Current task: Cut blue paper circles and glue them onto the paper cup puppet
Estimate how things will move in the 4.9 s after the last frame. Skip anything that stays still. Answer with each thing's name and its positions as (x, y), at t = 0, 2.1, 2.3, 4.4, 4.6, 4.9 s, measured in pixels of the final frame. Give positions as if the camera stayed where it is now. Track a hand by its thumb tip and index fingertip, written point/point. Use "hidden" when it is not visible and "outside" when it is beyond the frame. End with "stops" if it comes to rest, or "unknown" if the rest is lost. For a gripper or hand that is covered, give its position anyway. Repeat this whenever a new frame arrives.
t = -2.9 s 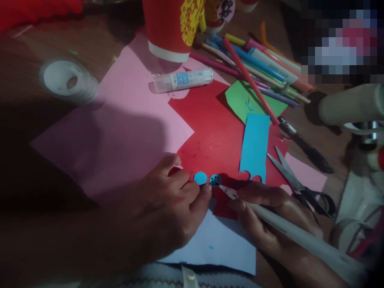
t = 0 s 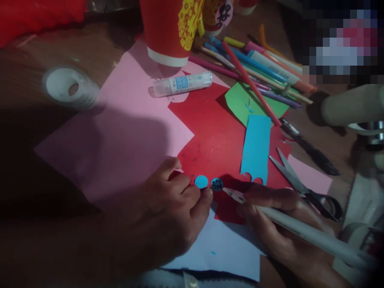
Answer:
right hand: (244, 200)/(246, 205) (248, 204)/(251, 199) (246, 202)/(247, 199) (239, 200)/(240, 198) unknown

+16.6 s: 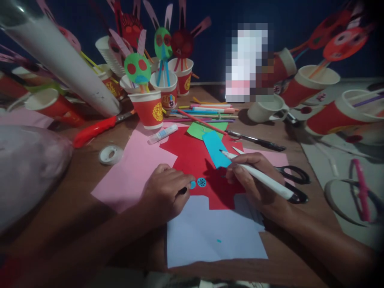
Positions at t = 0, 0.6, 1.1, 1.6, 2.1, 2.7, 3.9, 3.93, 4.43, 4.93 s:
white marker pen: (262, 177) (237, 201) (230, 186) (215, 208) (244, 195) (249, 188) (252, 181) (252, 181) (245, 184) (248, 181)
plain blue paper circle: (193, 184) (193, 184) (193, 184) (189, 182) (196, 189) (201, 187) (203, 188) stops
black marker cap: (182, 191) (173, 179) (169, 180) (173, 185) (186, 216) hidden hidden hidden hidden hidden
left hand: (184, 185)/(195, 182) (182, 173)/(188, 170) (175, 176)/(186, 173) (175, 182)/(185, 183) (187, 201)/(195, 201) (185, 193)/(198, 188) (192, 207)/(202, 194) (193, 208)/(202, 194) (194, 205)/(203, 196) (186, 200)/(200, 192)
right hand: (236, 170)/(234, 163) (226, 195)/(215, 194) (225, 187)/(211, 183) (209, 203)/(198, 204) (225, 189)/(217, 183) (228, 185)/(217, 177) (224, 181)/(227, 178) (224, 182)/(226, 179) (218, 187)/(221, 186) (222, 185)/(222, 181)

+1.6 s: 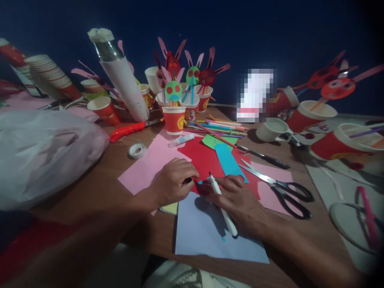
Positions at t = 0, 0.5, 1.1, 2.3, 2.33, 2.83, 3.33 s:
white marker pen: (223, 206) (249, 193) (254, 186) (256, 183) (257, 183) (251, 186) (254, 183)
plain blue paper circle: (200, 182) (207, 188) (210, 189) (211, 191) stops
black marker cap: (188, 180) (197, 206) hidden hidden hidden hidden hidden
left hand: (190, 178)/(198, 179) (199, 194)/(205, 196) (197, 189)/(208, 187) (201, 204)/(211, 194) (202, 204)/(211, 194) (204, 201)/(212, 196) (196, 197)/(209, 193)
right hand: (217, 200)/(207, 200) (233, 189)/(227, 181) (236, 183)/(227, 176) (232, 181)/(235, 180) (232, 182)/(234, 181) (227, 187)/(229, 187) (230, 186)/(230, 182)

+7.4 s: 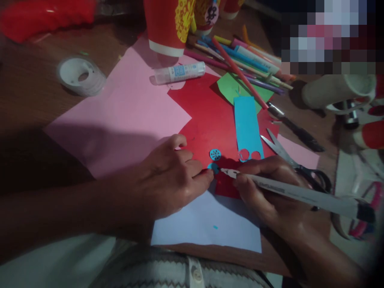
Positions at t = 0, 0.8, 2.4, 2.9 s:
white marker pen: (297, 192) (305, 185) (295, 190) (294, 189)
right hand: (238, 176)/(246, 177) (246, 172)/(251, 174) (237, 175)/(243, 175) (236, 175)/(243, 176)

